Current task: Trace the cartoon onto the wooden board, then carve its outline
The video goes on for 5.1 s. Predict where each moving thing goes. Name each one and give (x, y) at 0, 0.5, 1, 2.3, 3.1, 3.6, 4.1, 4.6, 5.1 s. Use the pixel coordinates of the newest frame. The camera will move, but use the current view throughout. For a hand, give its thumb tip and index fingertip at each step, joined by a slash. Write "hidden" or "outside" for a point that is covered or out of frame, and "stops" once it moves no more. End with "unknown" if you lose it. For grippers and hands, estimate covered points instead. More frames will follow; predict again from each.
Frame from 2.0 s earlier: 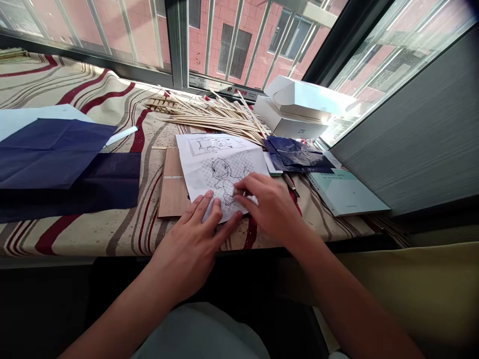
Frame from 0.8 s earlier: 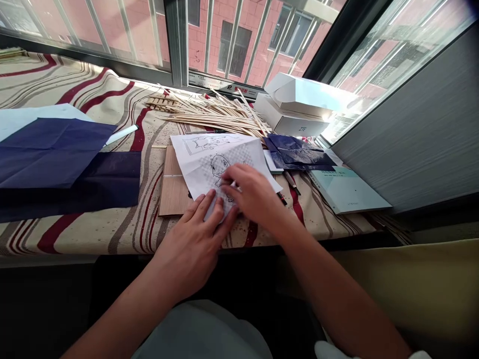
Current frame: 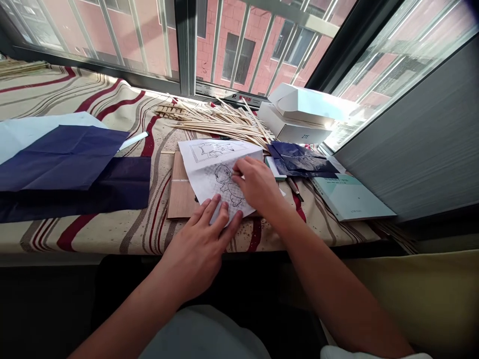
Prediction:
white paper with cartoon drawings: (224, 174) (225, 172) (223, 174) (225, 174) (210, 172) stops
left hand: (220, 246)/(240, 214) (223, 246)/(240, 213) (222, 247)/(241, 214) (212, 245)/(235, 213) (212, 238)/(228, 213) (210, 240)/(229, 214) (212, 242)/(230, 215) (211, 245)/(230, 215) (210, 246)/(230, 216)
right hand: (232, 180)/(231, 182) (229, 180)/(229, 184) (243, 182)/(242, 184) (250, 178)/(250, 179) (240, 192)/(240, 196) (241, 197)/(242, 201) (249, 194)/(250, 196) (240, 191)/(241, 194) (244, 184)/(245, 185)

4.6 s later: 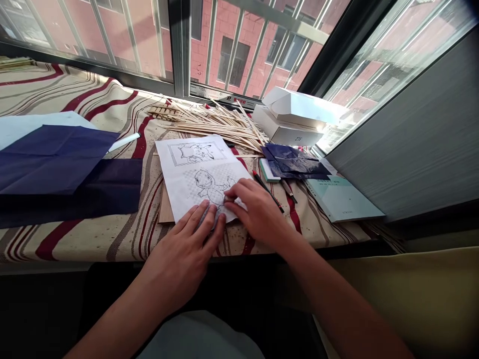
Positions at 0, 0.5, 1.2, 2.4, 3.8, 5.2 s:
left hand: (206, 248)/(224, 217) (205, 249)/(225, 218) (205, 249)/(225, 217) (207, 252)/(225, 217) (204, 250)/(225, 217) (195, 247)/(218, 217)
right hand: (235, 193)/(236, 196) (239, 186)/(240, 187) (231, 183)/(233, 185) (216, 175)/(216, 176) (224, 173)/(227, 175) (223, 188)/(223, 194)

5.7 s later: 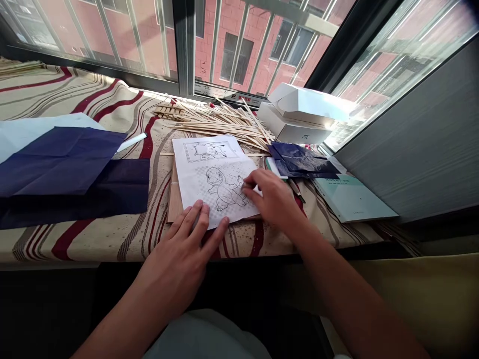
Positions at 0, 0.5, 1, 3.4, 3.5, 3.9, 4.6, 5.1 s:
white paper with cartoon drawings: (216, 177) (218, 178) (217, 175) (378, 121) (372, 130) (340, 134) (230, 171) (231, 178)
folded dark blue carbon paper sheet: (63, 161) (63, 161) (63, 161) hidden hidden (219, 181) (225, 217) (225, 217)
right hand: (242, 193)/(244, 196) (246, 194)/(249, 197) (229, 195)/(230, 201) (416, 154)/(401, 178) (391, 157)/(392, 185) (364, 158)/(357, 182) (238, 202)/(222, 193) (233, 212)/(220, 202)

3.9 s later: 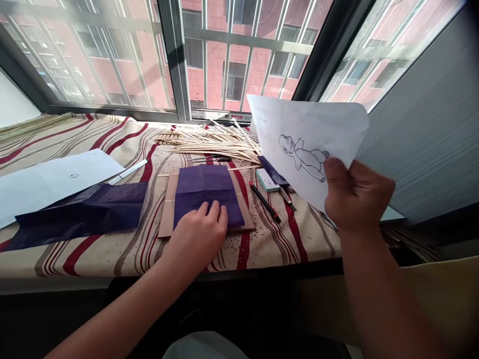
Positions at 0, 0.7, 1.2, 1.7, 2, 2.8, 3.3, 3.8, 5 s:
white paper with cartoon drawings: (303, 145) (214, 186) (217, 192) (217, 192) (216, 191) (217, 194) (216, 194) (217, 193) (211, 175)
folded dark blue carbon paper sheet: (207, 195) (211, 230) (211, 230) hidden hidden hidden hidden hidden (208, 193)
left hand: (210, 222)/(223, 208) (219, 264)/(229, 241) (188, 285)/(212, 261) (196, 258)/(200, 226) (198, 259)/(200, 228) (194, 253)/(201, 226) (190, 248)/(202, 227) (189, 231)/(202, 226) (173, 187)/(182, 184)
right hand: (326, 165)/(328, 187) (221, 215)/(208, 207) (219, 224)/(209, 215) (211, 246)/(203, 211) (209, 217)/(201, 194) (238, 223)/(242, 197) (234, 259)/(231, 221) (250, 237)/(249, 207) (237, 185)/(230, 186)

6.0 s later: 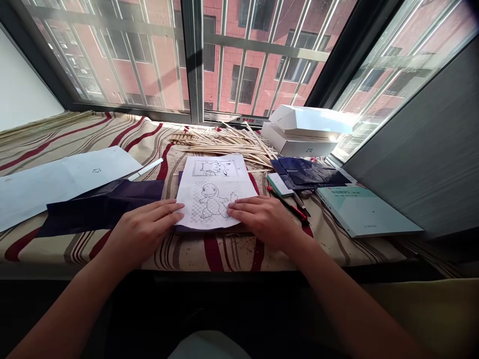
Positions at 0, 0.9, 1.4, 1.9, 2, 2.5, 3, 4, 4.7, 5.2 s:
white paper with cartoon drawings: (215, 188) (220, 183) (219, 176) (230, 170) (228, 171) (215, 166) (201, 176) (203, 191) (200, 188) (206, 189)
folded dark blue carbon paper sheet: (204, 228) (223, 203) (225, 197) (231, 192) (229, 193) (200, 198) (207, 210) (200, 236) (199, 228) hidden
left hand: (173, 219)/(182, 217) (186, 224)/(180, 193) (195, 215)/(201, 193) (214, 204)/(226, 197) (211, 202)/(223, 198) (170, 210)/(192, 210) (175, 214)/(197, 218) (171, 224)/(188, 228) (172, 218)/(189, 218) (157, 224)/(179, 198)
right hand: (238, 211)/(228, 212) (261, 200)/(236, 196) (269, 188)/(243, 180) (275, 185)/(253, 174) (275, 185)/(252, 173) (268, 186)/(243, 174) (258, 192)/(231, 178) (238, 225)/(223, 219) (243, 216)/(220, 216) (236, 225)/(217, 218)

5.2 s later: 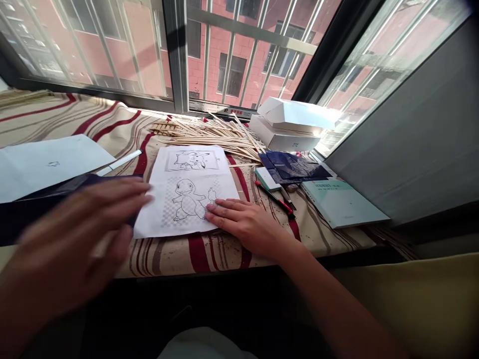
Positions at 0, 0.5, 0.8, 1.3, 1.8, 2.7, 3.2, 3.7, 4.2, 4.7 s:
black and red pen: (275, 199) (267, 191) (273, 186) (225, 171) (202, 189) stops
left hand: (132, 227)/(158, 197) (175, 233)/(197, 214) (180, 233)/(199, 213) (198, 232)/(215, 214) (187, 249)/(195, 213) (188, 243)/(185, 211) (188, 243)/(184, 211) (167, 234)/(185, 211) (186, 201)/(189, 187) (188, 229)/(191, 188)
right hand: (224, 223)/(204, 216) (270, 196)/(268, 185) (276, 195)/(262, 177) (230, 166)/(211, 161) (207, 194)/(202, 188) (203, 195)/(198, 190) (202, 195)/(196, 191) (202, 195)/(197, 191) (205, 194)/(198, 189) (207, 193)/(199, 188)

